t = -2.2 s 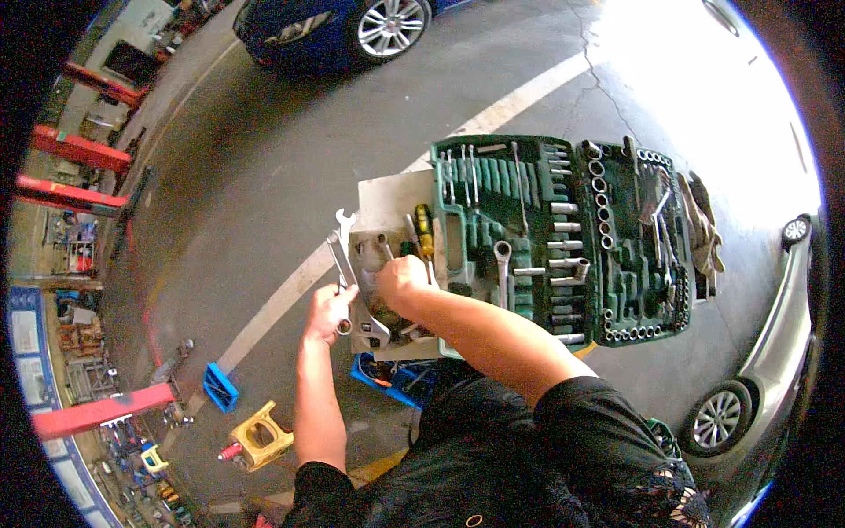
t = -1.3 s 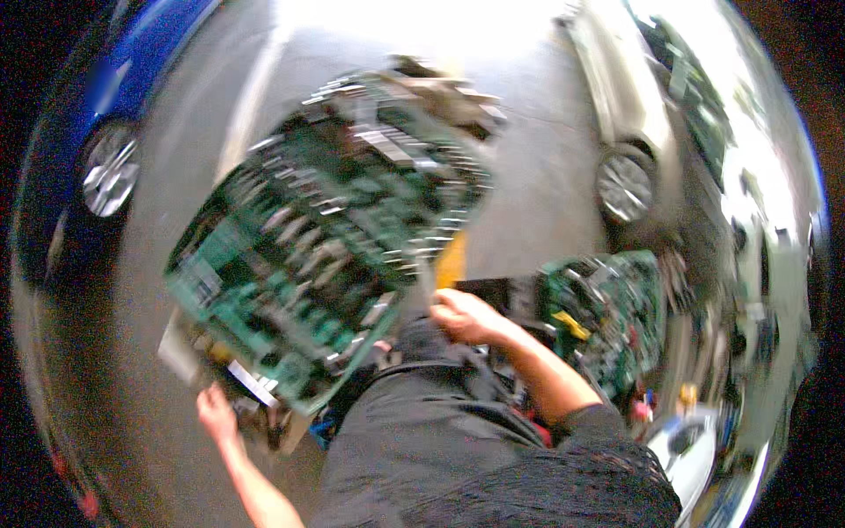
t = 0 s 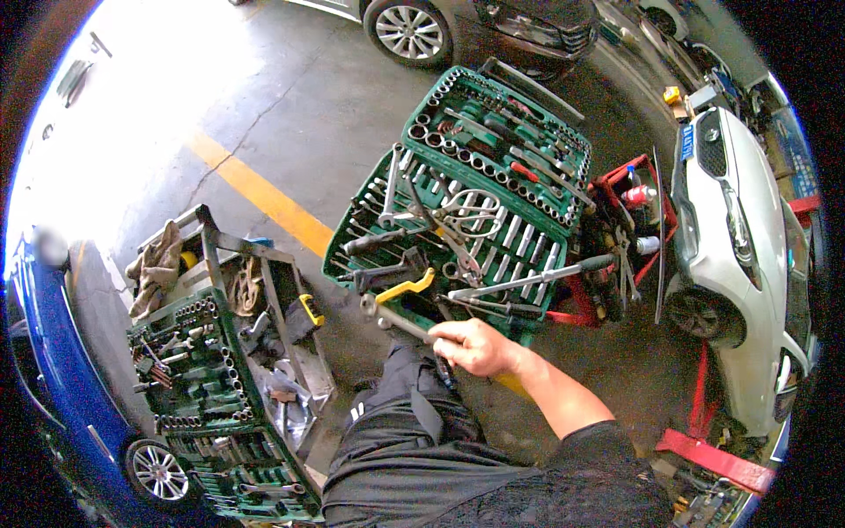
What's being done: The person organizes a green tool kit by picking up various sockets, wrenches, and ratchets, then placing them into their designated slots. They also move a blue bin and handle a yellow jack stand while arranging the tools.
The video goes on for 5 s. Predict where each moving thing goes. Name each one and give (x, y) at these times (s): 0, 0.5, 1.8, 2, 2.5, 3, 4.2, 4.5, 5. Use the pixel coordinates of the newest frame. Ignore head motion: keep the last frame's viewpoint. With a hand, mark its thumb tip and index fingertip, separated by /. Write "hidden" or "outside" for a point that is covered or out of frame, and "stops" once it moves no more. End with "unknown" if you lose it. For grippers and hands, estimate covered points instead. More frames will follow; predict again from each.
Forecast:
long silver ring wrench: (403, 325) (393, 356) hidden hidden hidden hidden hidden hidden hidden
deep socket and small socket bunch: hidden (229, 497) (290, 481) (303, 484) (311, 506) (266, 498) hidden hidden hidden
short chrome socket: hidden hidden hidden (438, 319) (274, 467) (249, 483) (221, 415) (220, 414) (196, 429)
left hand: outside/(216, 527) (206, 482)/(200, 475) (266, 473)/(270, 457) (282, 474)/(280, 460) (290, 492)/(285, 484) (268, 494)/(261, 484) (233, 454)/(237, 458) (235, 459)/(234, 461) (220, 463)/(216, 464)
right hand: (437, 349)/(427, 341) (426, 376)/(415, 374) (528, 314)/(533, 318) (462, 323)/(452, 322) (286, 462)/(262, 448) (252, 478)/(243, 467) (232, 416)/(221, 411) (229, 414)/(218, 409) (214, 446)/(223, 443)

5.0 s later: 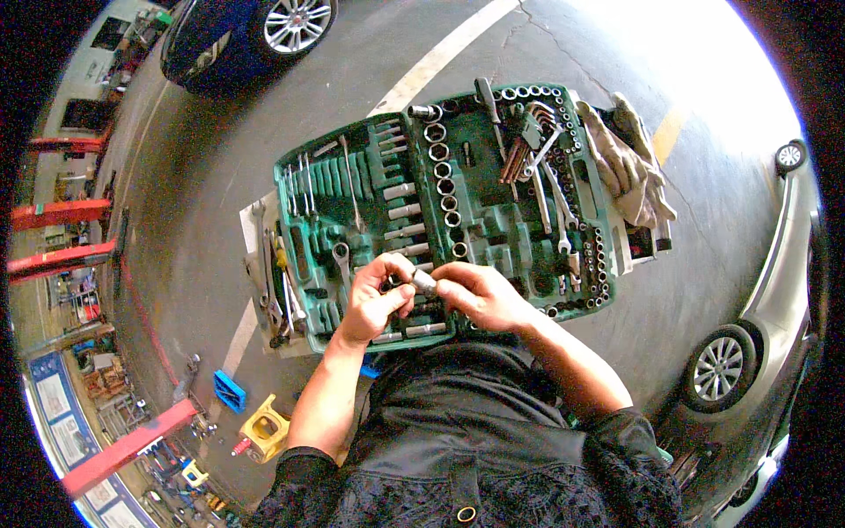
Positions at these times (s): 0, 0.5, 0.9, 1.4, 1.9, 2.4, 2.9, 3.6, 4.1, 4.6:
deep socket and small socket bunch: hidden hidden hidden hidden (431, 290) (431, 314) (451, 298) (376, 315) (369, 325) (363, 334)
short chrome socket: (424, 281) (439, 290) (437, 248) (452, 233) (448, 227) stops
hex key set in green holder: (527, 139) (527, 139) (527, 139) (527, 139) (527, 139) (527, 139) (527, 139) (527, 139) (535, 127) (575, 154)
left hand: (411, 287)/(407, 278) (426, 293)/(421, 290) (432, 251)/(424, 252) (455, 237)/(448, 233) (412, 264)/(445, 244) (413, 288)/(430, 270) (409, 295)/(421, 289) (371, 284)/(372, 290) (362, 296)/(366, 303) (356, 304)/(360, 309)
right hand: (440, 286)/(434, 279) (433, 308)/(451, 281) (482, 315)/(488, 302) (499, 317)/(505, 303) (467, 317)/(476, 286) (439, 335)/(447, 317) (457, 314)/(464, 303) (510, 174)/(537, 170) (512, 141)/(543, 146) (569, 175)/(563, 163)

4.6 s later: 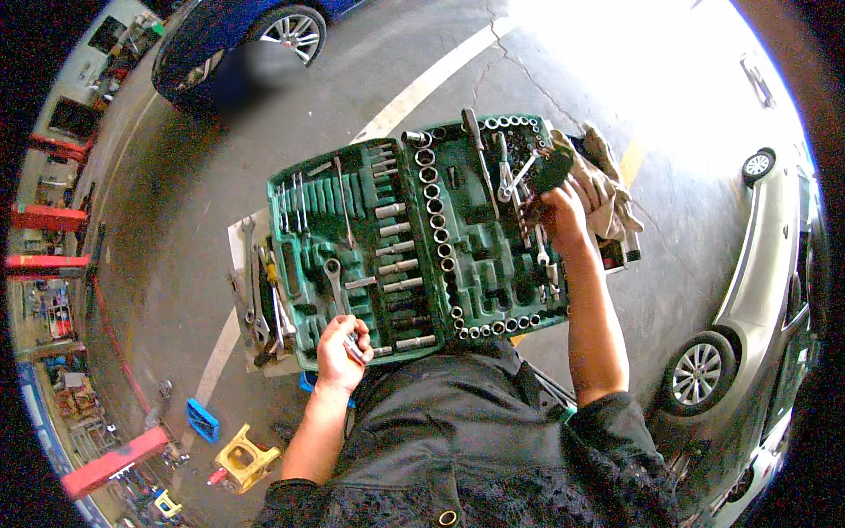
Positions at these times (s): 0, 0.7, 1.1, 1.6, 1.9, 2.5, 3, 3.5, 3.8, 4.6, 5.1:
deep socket and small socket bunch: (354, 347) (359, 346) (335, 372) (340, 356) hidden hidden hidden hidden hidden hidden hidden
hex key set in green holder: (549, 174) (453, 160) (455, 166) (454, 180) stops
small silver combination wrench: (522, 173) (522, 173) (522, 173) (522, 173) (523, 170) (405, 301) (437, 310) (475, 362) (469, 369) (481, 383) (506, 391)
slim chrome deep socket: (319, 169) (319, 169) (319, 169) (319, 169) (319, 169) (319, 169) (322, 168) (324, 167) (307, 214) (325, 318) (343, 290)
left hand: (347, 318)/(351, 323) (355, 316)/(356, 320) (326, 344)/(331, 351) (337, 327)/(340, 335) (348, 325)/(350, 331) (382, 312)/(373, 299) (321, 183)/(312, 182) (322, 172)/(313, 172) (303, 210)/(307, 222) (325, 323)/(334, 322) (347, 297)/(339, 291)
right hand: (544, 193)/(539, 183) (451, 188)/(463, 165) (446, 201)/(466, 189) (471, 194)/(484, 198) (505, 183)/(525, 195) (438, 293)/(442, 297) (466, 319)/(458, 319) (488, 385)/(490, 374) (488, 371)/(486, 364) (494, 369)/(491, 367) (516, 380)/(512, 377)

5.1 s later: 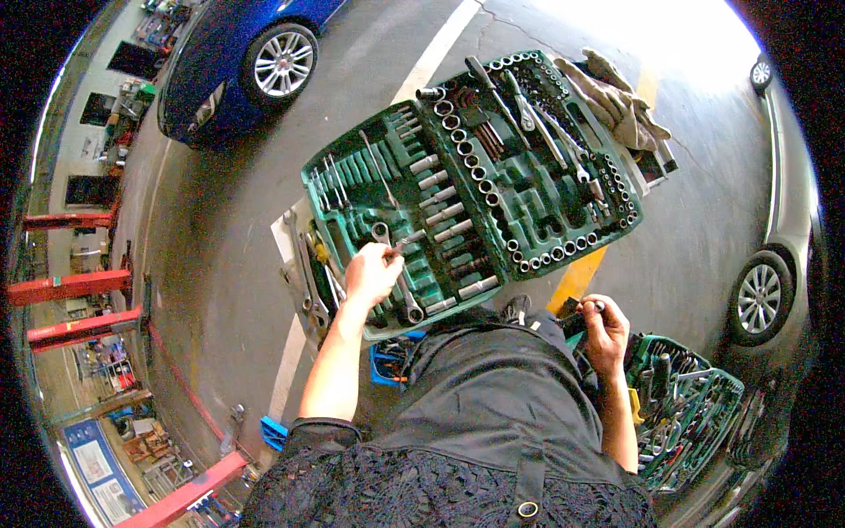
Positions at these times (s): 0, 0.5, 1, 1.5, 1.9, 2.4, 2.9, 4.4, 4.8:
small silver combination wrench: (580, 313) (579, 315) (569, 313) (536, 299) (506, 295) (483, 272) (360, 200) (327, 186) (318, 186)
slim chrome deep socket: (395, 252) (417, 250) (423, 252) (426, 251) (422, 253) stops
left hand: (401, 259)/(391, 256) (416, 260)/(409, 249) (420, 259)/(413, 251) (431, 254)/(417, 251) (436, 250)/(421, 247) (478, 302)/(473, 291) (359, 216)/(364, 215) (331, 200)/(327, 192) (325, 203)/(317, 190)
right hand: (587, 305)/(583, 302) (586, 310)/(583, 305) (575, 307)/(572, 302) (544, 284)/(540, 279) (514, 280)/(510, 276) (494, 253)/(487, 247) (501, 254)/(501, 247) (497, 273)/(496, 272) (551, 178)/(552, 168)

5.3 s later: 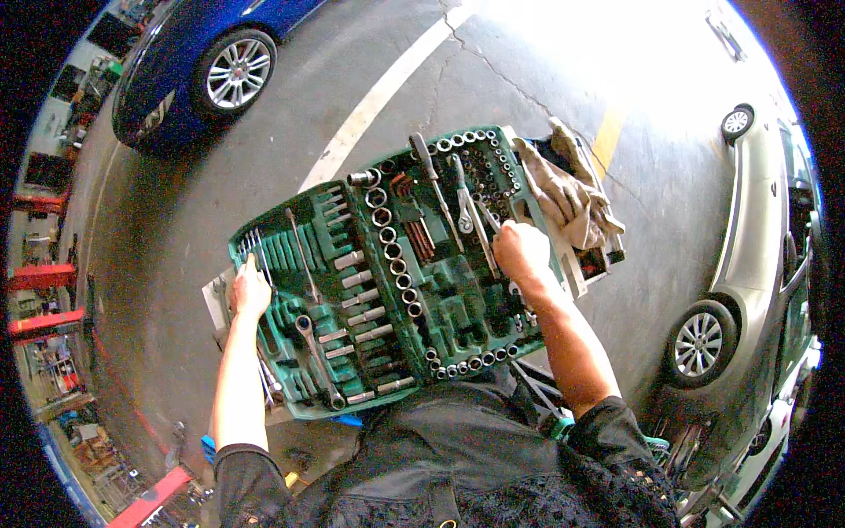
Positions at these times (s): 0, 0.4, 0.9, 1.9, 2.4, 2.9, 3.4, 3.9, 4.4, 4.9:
medium silver combination wrench: (496, 224) (486, 230) (320, 271) (266, 254) (273, 250) (273, 251) (227, 320) (241, 338) (276, 249) (272, 243)
medium silver combination wrench: (506, 260) (506, 260) (506, 260) (505, 245) (491, 259) (385, 312) (326, 293) (293, 273) (380, 326) (406, 347)
left hand: (256, 274)/(248, 254) (276, 301)/(274, 297) (325, 307)/(328, 306) (282, 270)/(275, 258) (288, 275)/(283, 266) (284, 272)/(282, 273) (239, 342)/(241, 336) (258, 358)/(260, 355) (295, 273)/(283, 258) (289, 267)/(281, 253)
right hand: (500, 237)/(509, 243) (484, 256)/(497, 254) (411, 309)/(411, 295) (508, 270)/(523, 273) (498, 292)/(506, 295) (408, 338)/(408, 332) (347, 316)/(344, 293) (311, 289)/(311, 279) (394, 360)/(390, 347) (425, 381)/(417, 370)

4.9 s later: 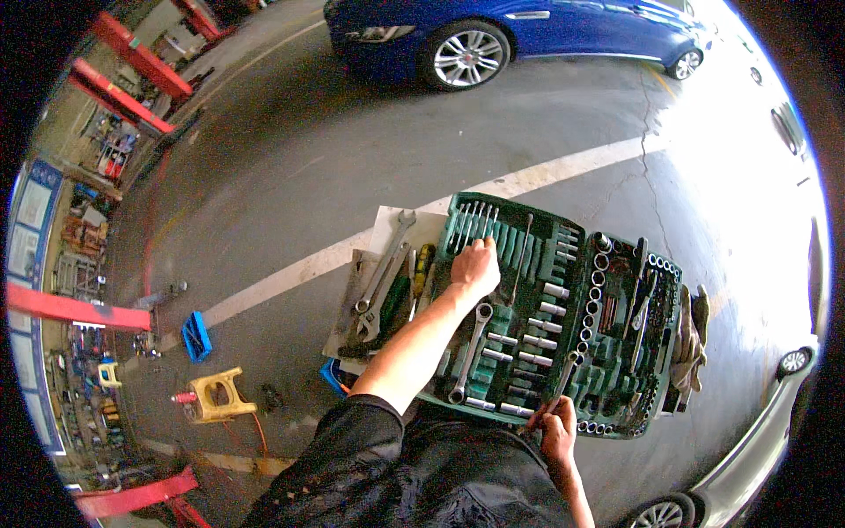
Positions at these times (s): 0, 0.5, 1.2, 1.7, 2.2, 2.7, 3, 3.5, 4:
deep socket and small socket bunch: hidden hidden hidden (365, 465) (319, 456) (351, 425) (356, 404) (367, 365) (407, 412)
medium silver combination wrench: (562, 384) (551, 384) (491, 402) (448, 411) (422, 386) (471, 392) (495, 434) (505, 465) (487, 516)
left hand: (488, 257)/(485, 241) (333, 385)/(340, 377) (389, 460)/(390, 461) (353, 454)/(358, 449) (302, 443)/(314, 428) (352, 397)/(364, 399) (369, 375)/(368, 382) (370, 354)/(377, 346) (418, 408)/(431, 398)
right hand: (546, 419)/(547, 407) (542, 398)/(546, 406) (570, 392)/(572, 381) (455, 427)/(467, 433) (427, 404)/(431, 408) (463, 411)/(464, 411) (482, 449)/(479, 449) (487, 476)/(487, 471) (463, 521)/(464, 517)

